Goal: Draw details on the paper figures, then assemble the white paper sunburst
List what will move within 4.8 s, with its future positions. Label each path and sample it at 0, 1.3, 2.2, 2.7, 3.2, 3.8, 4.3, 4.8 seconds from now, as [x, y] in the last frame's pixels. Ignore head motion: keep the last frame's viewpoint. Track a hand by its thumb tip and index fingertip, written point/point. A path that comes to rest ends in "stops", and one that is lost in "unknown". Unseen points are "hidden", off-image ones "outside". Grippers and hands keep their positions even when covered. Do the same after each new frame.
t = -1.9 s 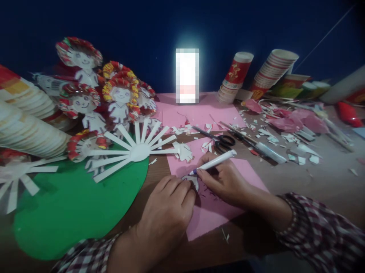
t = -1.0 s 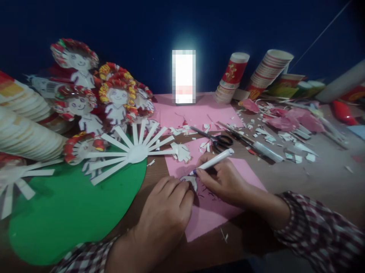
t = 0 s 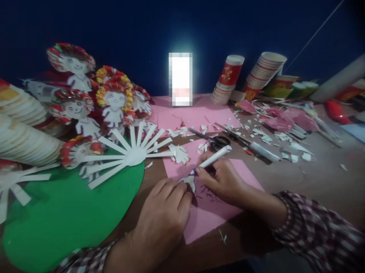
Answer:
white marker with purple tip: [212, 159] [212, 157] [225, 144] [231, 135] [230, 132] [237, 122] [231, 129] [256, 167]
white paper figure cutout: [189, 182] [188, 182] [191, 183] [185, 189] stops
left hand: [187, 199]/[191, 195] [187, 199]/[191, 195] [185, 190]/[194, 187] [151, 167]/[157, 157] [149, 167]/[154, 159] [176, 191]/[177, 180] [176, 196]/[173, 182] [199, 253]/[201, 231]
right hand: [199, 169]/[200, 173] [200, 166]/[202, 171] [208, 147]/[208, 150] [223, 134]/[216, 126] [224, 130]/[218, 122] [227, 128]/[219, 130] [223, 131]/[215, 132] [247, 165]/[237, 155]

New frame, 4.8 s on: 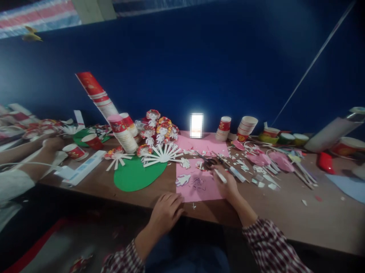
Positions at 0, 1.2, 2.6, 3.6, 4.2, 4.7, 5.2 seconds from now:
white marker with purple tip: [220, 175] [211, 210] [212, 209] [215, 210] [215, 210] [216, 206] [205, 178]
white paper figure cutout: [182, 180] [177, 180] [176, 183] [187, 186] [188, 182] [188, 180] [188, 179]
left hand: [180, 208]/[184, 199] [174, 181]/[177, 175] [171, 181]/[176, 175] [178, 183]/[181, 182] [189, 191]/[191, 187] [190, 190]/[192, 184] [189, 191]/[190, 183]
right hand: [214, 172]/[211, 167] [210, 203]/[205, 193] [210, 204]/[204, 193] [214, 206]/[207, 194] [212, 205]/[207, 194] [212, 200]/[205, 188] [197, 176]/[196, 174]

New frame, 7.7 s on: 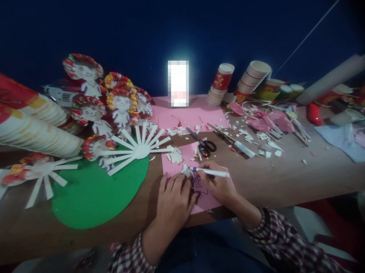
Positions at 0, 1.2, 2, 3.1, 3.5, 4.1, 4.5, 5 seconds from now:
white marker with purple tip: [212, 172] [211, 173] [210, 165] [208, 163] stops

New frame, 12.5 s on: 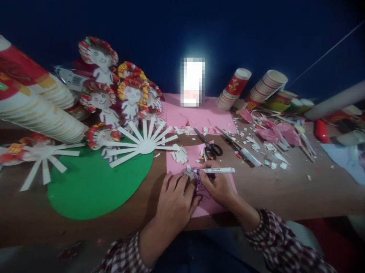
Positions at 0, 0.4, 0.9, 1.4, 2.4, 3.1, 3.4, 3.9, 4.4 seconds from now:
white marker with purple tip: [216, 171] [215, 171] [215, 171] [215, 171] [213, 172] [227, 163] [215, 167] [208, 168] [207, 169]
right hand: [201, 171]/[202, 171] [201, 172]/[201, 173] [201, 172]/[202, 173] [200, 173]/[201, 173] [199, 174]/[199, 175] [208, 166]/[206, 165] [199, 170]/[197, 171] [195, 172]/[194, 175] [194, 172]/[193, 174]

